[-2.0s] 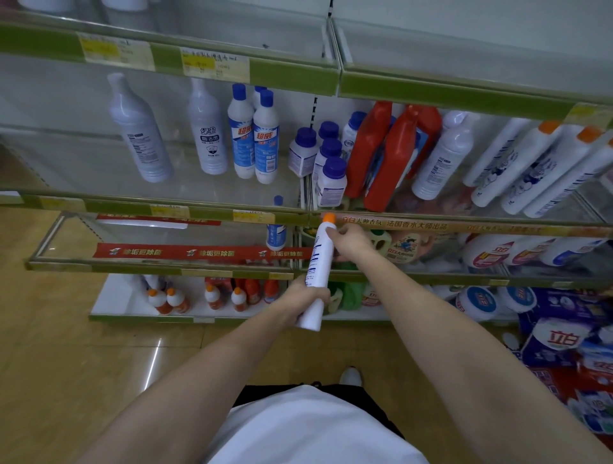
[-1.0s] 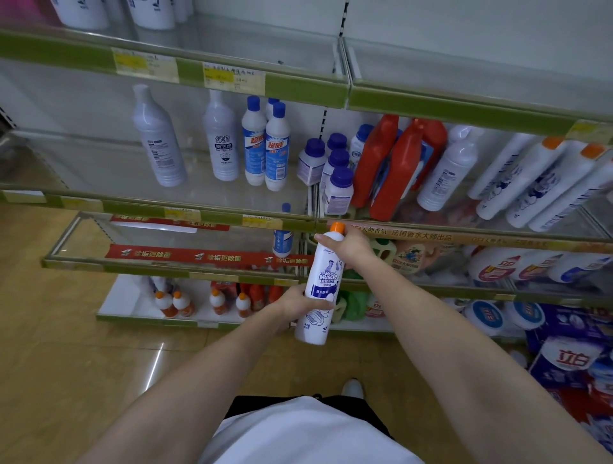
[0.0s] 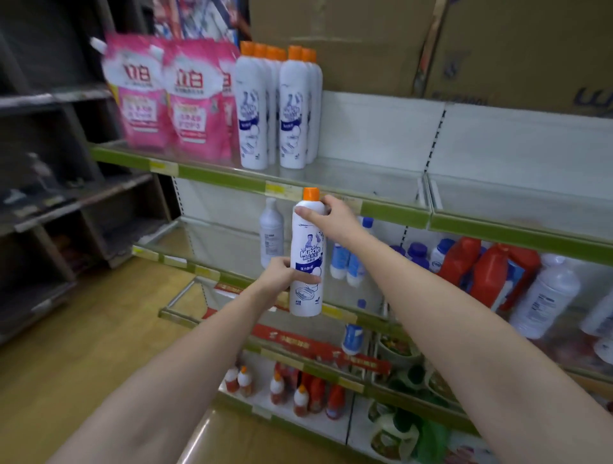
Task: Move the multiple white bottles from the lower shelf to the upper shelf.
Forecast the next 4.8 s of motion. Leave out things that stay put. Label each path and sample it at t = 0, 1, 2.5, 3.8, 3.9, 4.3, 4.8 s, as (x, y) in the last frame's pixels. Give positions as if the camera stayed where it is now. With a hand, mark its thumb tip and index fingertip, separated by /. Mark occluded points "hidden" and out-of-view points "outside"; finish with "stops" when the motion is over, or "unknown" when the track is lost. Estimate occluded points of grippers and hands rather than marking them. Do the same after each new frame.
white bottle with orange cap: (308, 254) (295, 113) (287, 139) stops
left hand: (317, 286)/(315, 273) (304, 139)/(287, 134) (289, 152)/(285, 154) (578, 303)/(561, 306) (587, 308)/(572, 312) (609, 326)/(607, 327) (609, 328)/(612, 332)
right hand: (296, 208)/(309, 210) (285, 69)/(306, 66) (316, 135)/(320, 132) outside outside outside outside

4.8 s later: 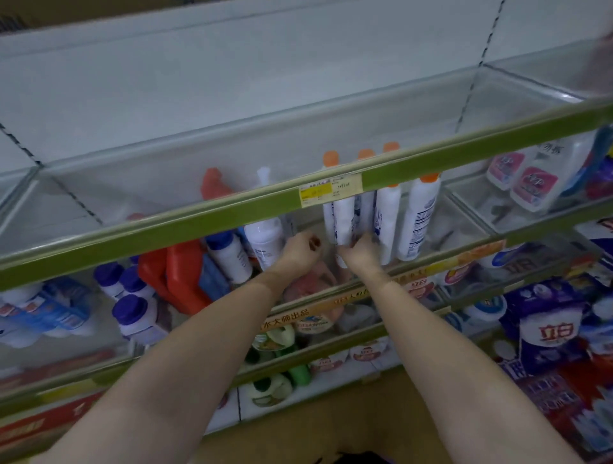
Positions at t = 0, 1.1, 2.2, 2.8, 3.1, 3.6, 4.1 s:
white bottle with orange cap: (344, 222) (299, 269) outside outside outside outside outside
left hand: (315, 249)/(317, 254) (262, 293)/(263, 285) (158, 429)/(165, 414) (158, 437)/(166, 430) (152, 420)/(166, 425) (101, 412)/(98, 410) outside
right hand: (339, 248)/(351, 237) (281, 301)/(297, 284) outside outside outside outside/(136, 462) outside

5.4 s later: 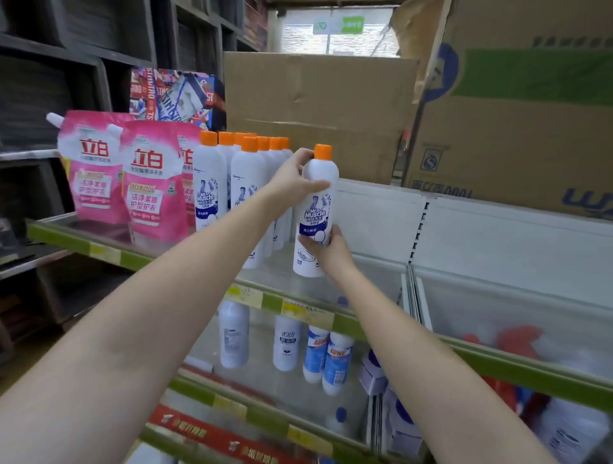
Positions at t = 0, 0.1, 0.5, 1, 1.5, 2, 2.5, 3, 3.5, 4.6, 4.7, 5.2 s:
white bottle with orange cap: (315, 212) (312, 209) (311, 202) (310, 200) (310, 203) (307, 221) stops
left hand: (329, 182)/(320, 160) (325, 181)/(316, 159) (318, 178)/(311, 136) (308, 170)/(313, 136) (301, 183)/(311, 143) (419, 249)/(421, 250) outside outside outside outside outside outside
right hand: (299, 237)/(315, 234) (298, 235)/(314, 230) (294, 223)/(314, 220) (295, 220)/(314, 219) (303, 232)/(324, 232) (442, 284)/(448, 282) outside outside outside outside outside outside

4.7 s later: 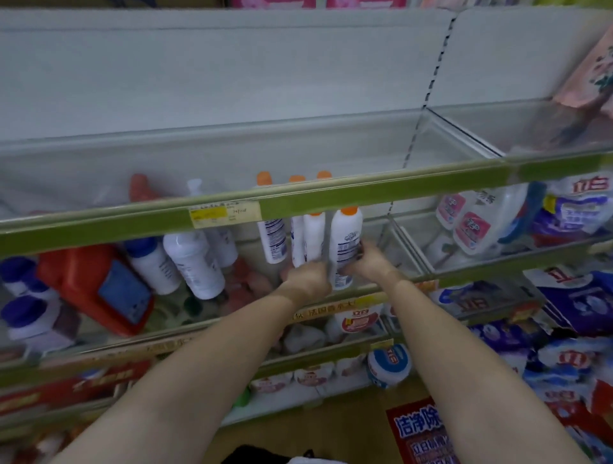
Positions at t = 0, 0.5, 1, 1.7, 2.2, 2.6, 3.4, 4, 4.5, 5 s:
white bottle with orange cap: (345, 247) (343, 251) (311, 285) (165, 426) outside outside (166, 463) outside outside outside
left hand: (334, 283)/(328, 279) (328, 290)/(323, 285) (291, 303)/(286, 305) (181, 391)/(193, 374) (162, 412)/(165, 392) (172, 419)/(170, 400) (192, 408)/(177, 392) (130, 403)/(120, 399) (42, 434)/(46, 415) outside
right hand: (339, 276)/(345, 252) (330, 278)/(341, 267) (300, 308)/(316, 292) (165, 454)/(183, 425) outside outside outside outside outside outside

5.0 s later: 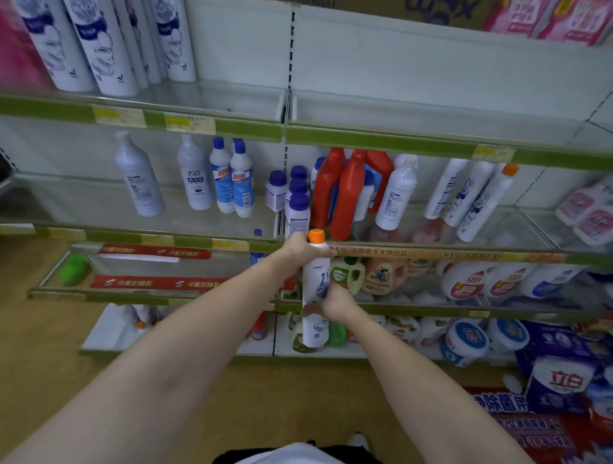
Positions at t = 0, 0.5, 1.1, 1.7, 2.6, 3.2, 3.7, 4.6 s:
white bottle with orange cap: (316, 289) (301, 207) (248, 70) (222, 23) (199, 24) (163, 15) stops
left hand: (339, 255)/(324, 251) (316, 171)/(310, 168) outside outside outside outside outside outside
right hand: (298, 313)/(309, 297) (280, 225)/(294, 214) (210, 82)/(248, 82) (195, 42)/(233, 47) (192, 60)/(212, 46) (155, 54)/(180, 46) (157, 56)/(181, 49) (187, 62)/(188, 57)

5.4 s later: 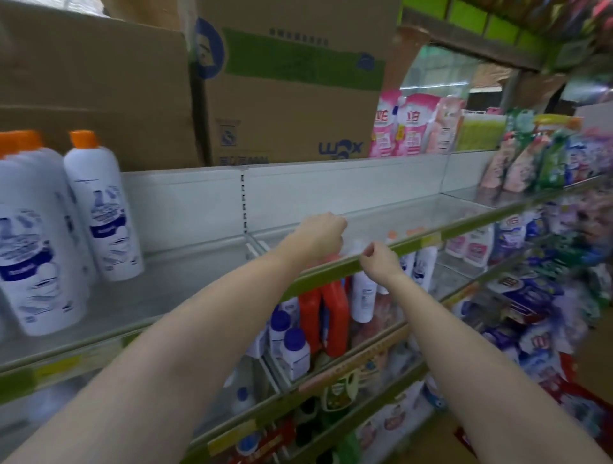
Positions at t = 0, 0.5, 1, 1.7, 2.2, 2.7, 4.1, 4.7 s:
white bottle with orange cap: (424, 266) (424, 266) (424, 266) (429, 268) (427, 267) (426, 274) (398, 378) (403, 411)
left hand: (333, 235)/(334, 236) (420, 282)/(416, 283) (423, 293)/(426, 297) (427, 281)/(416, 275) (433, 277)/(418, 271) (434, 285)/(416, 279) (389, 354)/(376, 358) (387, 382)/(374, 388)
right hand: (363, 258)/(365, 259) (441, 296)/(449, 301) (444, 304)/(442, 301) (438, 289)/(437, 290) (436, 291)/(436, 292) (429, 292)/(426, 292) (407, 424)/(399, 409) (414, 456)/(406, 443)

